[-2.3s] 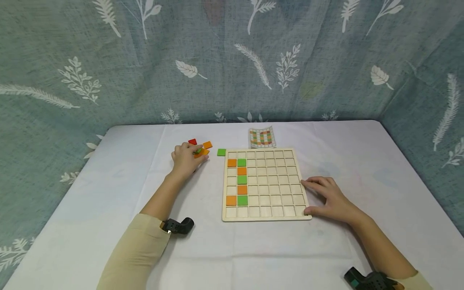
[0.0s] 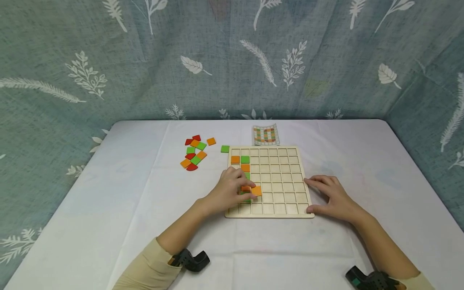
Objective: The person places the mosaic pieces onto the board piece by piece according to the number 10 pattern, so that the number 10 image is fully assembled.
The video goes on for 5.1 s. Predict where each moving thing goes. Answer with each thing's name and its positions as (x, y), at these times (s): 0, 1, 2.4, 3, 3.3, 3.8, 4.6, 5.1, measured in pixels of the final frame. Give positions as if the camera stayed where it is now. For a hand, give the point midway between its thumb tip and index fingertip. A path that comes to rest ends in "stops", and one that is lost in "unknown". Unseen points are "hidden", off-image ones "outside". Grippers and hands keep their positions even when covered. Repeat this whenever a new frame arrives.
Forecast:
red quarter-circle tile: (192, 168) (192, 168) (192, 167) (196, 171) (197, 171) (210, 172) (234, 177) (248, 182)
left hand: (246, 193) (246, 195) (185, 167) (190, 171) (193, 172) (205, 173) (231, 179) (244, 185)

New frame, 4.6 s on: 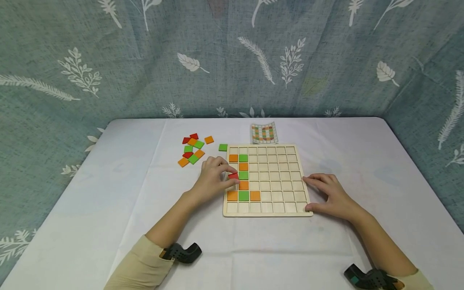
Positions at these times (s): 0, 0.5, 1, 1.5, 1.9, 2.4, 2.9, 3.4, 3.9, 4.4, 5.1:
red quarter-circle tile: (233, 176) (246, 181) (261, 188) (266, 194) stops
green square tile: (194, 159) (194, 159) (194, 159) (194, 159) (194, 159) (194, 159) (194, 159) (194, 159) (194, 159) (194, 162) (201, 164)
left hand: (229, 178) (242, 184) (256, 190) (261, 196) (262, 198) (257, 190) (235, 185) (206, 173) (187, 161) (187, 161) (196, 165)

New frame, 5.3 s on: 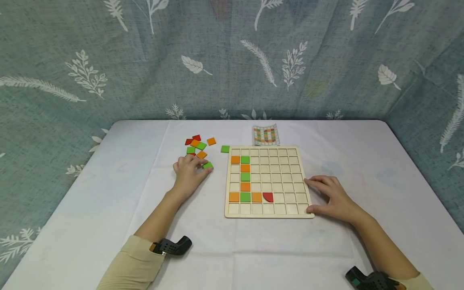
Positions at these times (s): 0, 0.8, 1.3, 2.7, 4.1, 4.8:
green square tile: (207, 165) (240, 173) (256, 178) (267, 187) stops
left hand: (202, 166) (234, 174) (250, 180) (252, 180) (200, 161) (179, 161)

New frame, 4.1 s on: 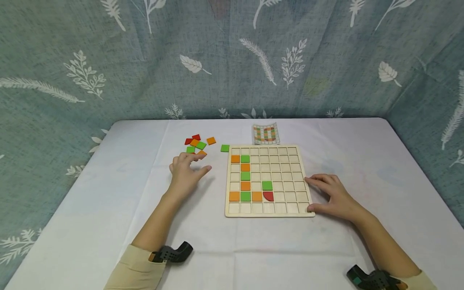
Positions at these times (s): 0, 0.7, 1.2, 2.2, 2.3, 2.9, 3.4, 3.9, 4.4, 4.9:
orange square tile: hidden (186, 163) (190, 166) (206, 171) (209, 172) (228, 176) (246, 179) (264, 183) (276, 191) (279, 197)
left hand: (199, 161) (178, 161) (180, 166) (197, 173) (200, 174) (218, 177) (237, 181) (254, 185) (266, 192) (269, 196)

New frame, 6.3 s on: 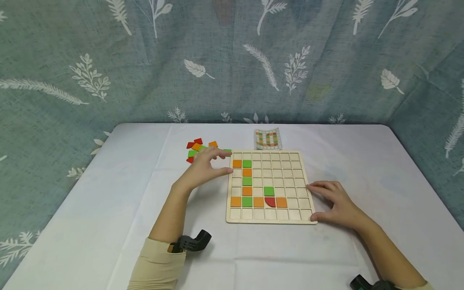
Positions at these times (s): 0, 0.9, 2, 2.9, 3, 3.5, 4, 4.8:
red quarter-circle tile: (191, 160) (192, 159) (201, 168) (215, 172) (218, 172) (232, 170) (248, 176) (287, 198)
left hand: (224, 162) (187, 157) (190, 169) (208, 174) (210, 174) (223, 173) (238, 180) (278, 202)

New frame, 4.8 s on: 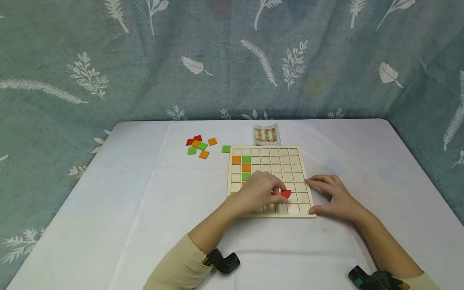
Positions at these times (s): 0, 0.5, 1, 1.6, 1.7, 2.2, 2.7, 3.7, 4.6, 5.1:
orange square tile: (204, 155) (204, 155) (204, 155) (204, 155) (204, 155) (204, 155) (204, 155) (205, 153) (207, 150) (225, 151)
left hand: (277, 197) (283, 199) (282, 197) (284, 191) (283, 187) (263, 166) (233, 146) (199, 152) (199, 152) (217, 153)

